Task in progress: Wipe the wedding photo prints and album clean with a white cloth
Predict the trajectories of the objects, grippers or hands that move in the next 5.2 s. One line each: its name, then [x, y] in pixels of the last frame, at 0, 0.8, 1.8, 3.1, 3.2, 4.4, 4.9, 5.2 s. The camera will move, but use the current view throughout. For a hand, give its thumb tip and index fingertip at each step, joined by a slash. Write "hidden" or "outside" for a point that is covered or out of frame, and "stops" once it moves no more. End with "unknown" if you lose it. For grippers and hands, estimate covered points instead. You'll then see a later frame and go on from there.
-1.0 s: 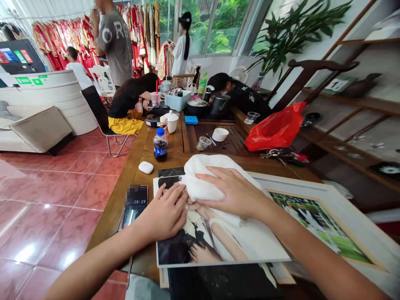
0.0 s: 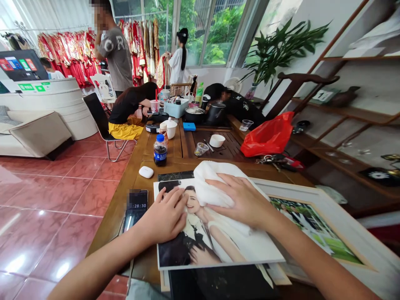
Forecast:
white cloth: [226, 193] [223, 248] [234, 237] [224, 203] [220, 203] [237, 235] [223, 198] [235, 214]
right hand: [208, 205]/[205, 183] [215, 291]/[192, 254] [219, 270]/[203, 233] [202, 217]/[199, 190] [201, 218]/[195, 191] [235, 277]/[209, 236] [204, 208]/[200, 185] [215, 229]/[208, 202]

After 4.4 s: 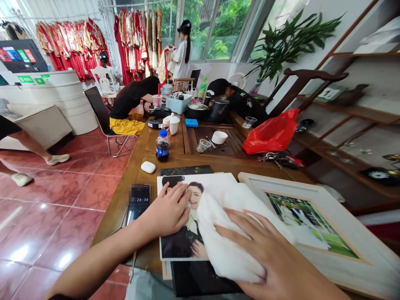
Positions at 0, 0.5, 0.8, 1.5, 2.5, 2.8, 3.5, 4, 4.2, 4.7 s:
white cloth: [239, 228] [225, 193] [237, 209] [234, 190] [235, 198] [221, 181] [239, 226] [225, 208] [221, 193] [224, 192]
right hand: [236, 268]/[211, 230] [206, 203]/[202, 180] [217, 222]/[210, 197] [215, 198]/[214, 178] [216, 208]/[214, 185] [201, 191]/[200, 171] [227, 260]/[211, 224] [209, 229]/[197, 200] [203, 209]/[195, 185] [204, 203]/[200, 181]

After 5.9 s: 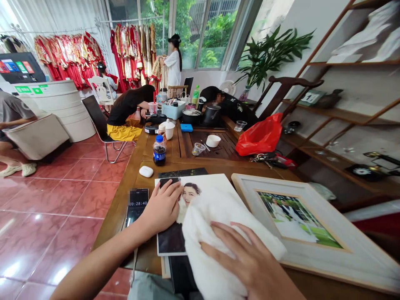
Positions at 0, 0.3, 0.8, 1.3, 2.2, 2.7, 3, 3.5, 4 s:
white cloth: [226, 243] [247, 238] [223, 250] [231, 239] [225, 221] [220, 216] [237, 212] [230, 213] [222, 212]
right hand: [223, 287]/[199, 244] [239, 276]/[220, 239] [209, 282]/[196, 251] [214, 267]/[200, 233] [206, 235]/[199, 210] [201, 228]/[194, 204] [214, 216]/[214, 195] [208, 228]/[203, 202] [206, 231]/[198, 203]

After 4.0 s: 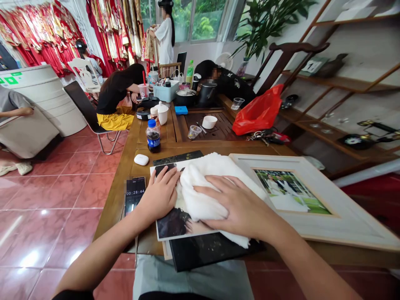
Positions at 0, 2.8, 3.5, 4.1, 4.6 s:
white cloth: [219, 193] [223, 182] [223, 180] [216, 176] [227, 192]
right hand: [203, 213]/[194, 188] [206, 188]/[197, 151] [204, 194]/[200, 171] [197, 191]/[192, 168] [209, 208]/[200, 183]

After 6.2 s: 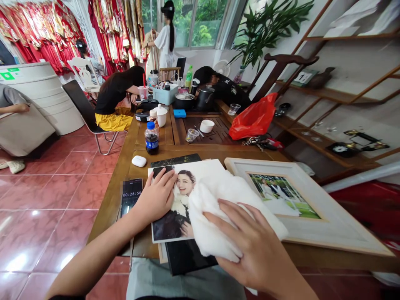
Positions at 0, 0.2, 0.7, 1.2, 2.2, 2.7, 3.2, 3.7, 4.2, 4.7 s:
white cloth: [231, 221] [208, 232] [245, 224] [222, 219] [230, 196] [214, 193] [208, 188] [208, 173] [218, 175] [238, 208]
right hand: [218, 248]/[204, 217] [196, 290]/[178, 237] [227, 247]/[214, 215] [208, 247]/[194, 214] [209, 207]/[210, 183] [196, 212]/[190, 187] [188, 204]/[183, 181] [188, 187]/[186, 167] [200, 185]/[197, 165] [220, 225]/[212, 198]

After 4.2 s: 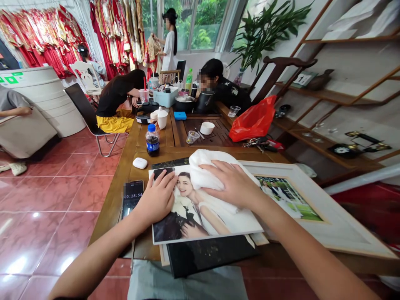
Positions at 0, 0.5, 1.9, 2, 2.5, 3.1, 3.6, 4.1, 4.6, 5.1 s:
white cloth: [219, 177] [239, 209] [205, 174] [207, 179] [212, 217] [236, 215] [218, 212] [224, 201] [223, 192] [209, 196]
right hand: [201, 186]/[198, 167] [221, 227]/[213, 199] [187, 189]/[184, 169] [191, 195]/[185, 175] [209, 253]/[186, 220] [222, 236]/[209, 208] [205, 239]/[190, 210] [203, 214]/[200, 189] [204, 205]/[202, 181] [195, 218]/[186, 192]

